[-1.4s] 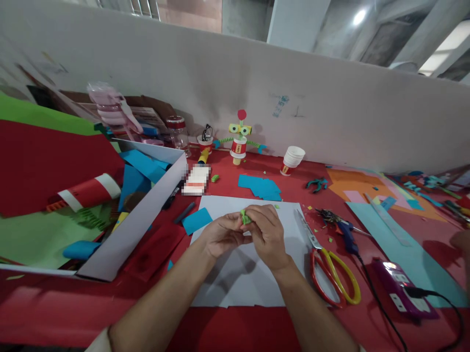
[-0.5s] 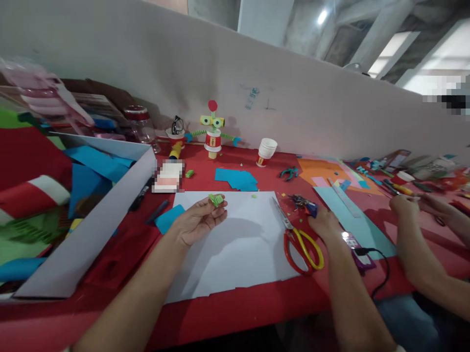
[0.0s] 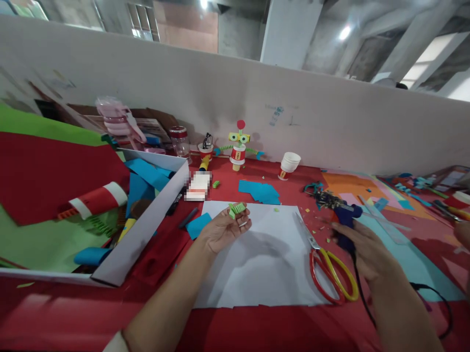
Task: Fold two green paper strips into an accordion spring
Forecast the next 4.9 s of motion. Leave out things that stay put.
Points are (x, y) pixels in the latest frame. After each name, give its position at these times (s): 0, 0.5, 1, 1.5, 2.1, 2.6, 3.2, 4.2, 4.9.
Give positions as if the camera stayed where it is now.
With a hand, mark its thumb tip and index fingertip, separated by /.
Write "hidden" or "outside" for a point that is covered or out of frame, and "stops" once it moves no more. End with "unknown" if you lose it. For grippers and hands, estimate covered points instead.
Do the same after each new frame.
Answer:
green folded paper spring: (236, 209) (240, 210) (241, 211) (241, 211) (240, 210) (240, 208) (246, 208) (249, 217) (251, 217)
blue hot glue gun: (320, 228) (287, 235) (280, 241) (272, 244) (274, 245) (281, 242) (329, 216) (330, 221) (330, 221)
left hand: (241, 218)/(241, 205) (243, 214)/(244, 204) (242, 213)/(245, 204) (243, 214)/(244, 205) (241, 212)/(243, 205) (241, 211)/(242, 205) (247, 210)/(247, 210) (248, 216)/(248, 217) (250, 219)/(249, 218)

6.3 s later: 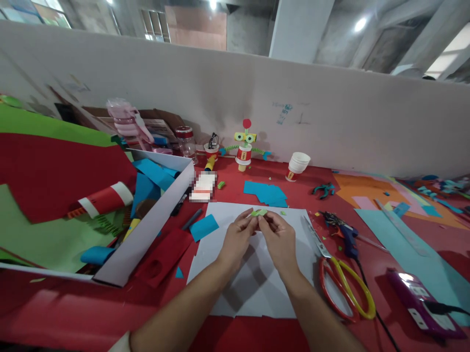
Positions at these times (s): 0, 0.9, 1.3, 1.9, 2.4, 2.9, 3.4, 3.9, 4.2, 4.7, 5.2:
green folded paper spring: (259, 213) (256, 212) (254, 212) (256, 216) (256, 219) (260, 212) (262, 214) (261, 215) (256, 220) (254, 224) (253, 223)
left hand: (260, 218)/(264, 221) (254, 216)/(253, 216) (253, 215)/(251, 215) (255, 219)/(250, 221) (254, 220)/(249, 221) (256, 217)/(252, 215) (256, 216)/(254, 213) (256, 216)/(252, 213) (255, 216)/(253, 218) (255, 220)/(257, 213) (253, 218)/(250, 219)
right hand: (261, 217)/(257, 216) (256, 217)/(255, 217) (256, 217)/(254, 216) (258, 218)/(259, 219) (256, 220)/(257, 222) (260, 217)/(260, 218) (260, 217)/(262, 217) (258, 217)/(259, 218) (251, 228)/(252, 209) (250, 231)/(252, 227) (253, 227)/(251, 221)

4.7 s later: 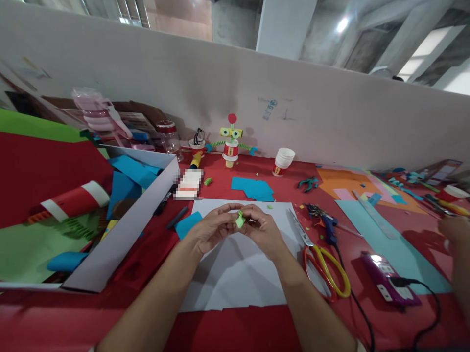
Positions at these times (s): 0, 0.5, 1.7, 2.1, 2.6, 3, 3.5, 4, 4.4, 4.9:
green folded paper spring: (240, 219) (238, 218) (228, 207) (230, 205) (230, 203) (232, 203) (231, 205) (230, 206) (240, 208) (247, 211)
scissors with red and yellow handles: (314, 253) (314, 253) (317, 253) (280, 254) (255, 244) (257, 245) (260, 245) (297, 236) (305, 241) (305, 241)
left hand: (241, 214)/(243, 208) (239, 213)/(236, 214) (228, 204)/(225, 203) (230, 202)/(226, 200) (230, 204)/(227, 201) (230, 204)/(226, 202) (229, 204)/(227, 201) (230, 204)/(231, 197) (238, 209)/(238, 202) (242, 211)/(241, 209)
right hand: (236, 226)/(237, 222) (239, 222)/(237, 216) (319, 266)/(318, 249) (273, 274)/(281, 243) (259, 258)/(259, 234) (258, 256)/(257, 234) (264, 254)/(261, 236) (299, 240)/(297, 233) (241, 213)/(240, 205) (246, 216)/(243, 211)

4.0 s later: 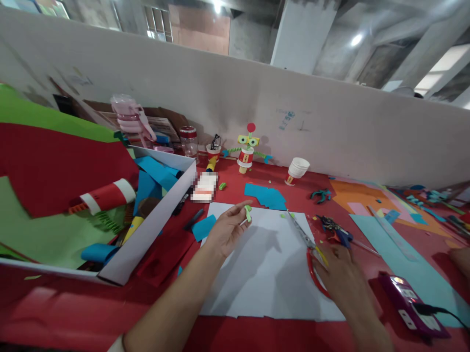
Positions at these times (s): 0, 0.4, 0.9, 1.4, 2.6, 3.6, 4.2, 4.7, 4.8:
green folded paper spring: (248, 212) (258, 215) (265, 219) (262, 220) (258, 214) (256, 217) (258, 221) (265, 220) (265, 223)
scissors with red and yellow handles: (312, 248) (322, 254) stops
left hand: (248, 210)/(249, 203) (257, 216)/(256, 209) (260, 218)/(258, 216) (258, 220)/(259, 218) (259, 219)/(255, 216) (259, 219)/(253, 219) (261, 222)/(260, 223) (263, 220)/(264, 221) (265, 222)/(265, 222)
right hand: (314, 253)/(311, 245) (259, 220)/(257, 212) (264, 223)/(260, 218) (267, 220)/(260, 217) (260, 226)/(260, 217) (260, 224)/(258, 214) (263, 223)/(260, 217) (269, 223)/(268, 218) (268, 224)/(266, 219)

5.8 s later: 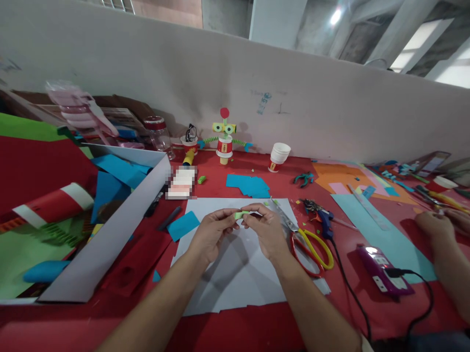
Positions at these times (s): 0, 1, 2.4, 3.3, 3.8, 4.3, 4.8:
green folded paper spring: (242, 214) (240, 217) (239, 211) (231, 209) (226, 207) stops
scissors with red and yellow handles: (303, 237) (303, 237) (303, 237) (303, 237) (298, 238) (261, 247) (255, 244)
left hand: (241, 216)/(240, 213) (240, 220)/(235, 214) (240, 219)/(239, 209) (233, 211)/(232, 205) (230, 207)/(227, 202) stops
right hand: (244, 216)/(243, 210) (240, 219)/(237, 210) (242, 215)/(245, 213) (260, 220)/(257, 219) (308, 251)/(306, 234) (261, 269)/(270, 237) (256, 259)/(260, 233)

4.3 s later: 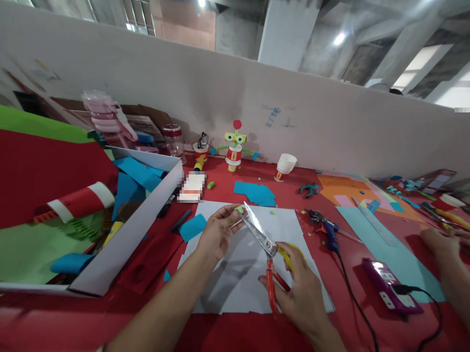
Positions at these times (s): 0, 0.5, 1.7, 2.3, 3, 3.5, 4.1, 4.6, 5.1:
blue hot glue gun: (327, 226) (327, 226) (325, 225) (310, 212) (278, 237) (266, 247) (260, 253) stops
scissors with red and yellow handles: (271, 252) (264, 249) (296, 245) stops
right hand: (269, 275)/(278, 244) (263, 266)/(268, 239) (325, 234)/(328, 233) (296, 230)/(296, 222) (273, 250)/(265, 245) (265, 262)/(267, 237) stops

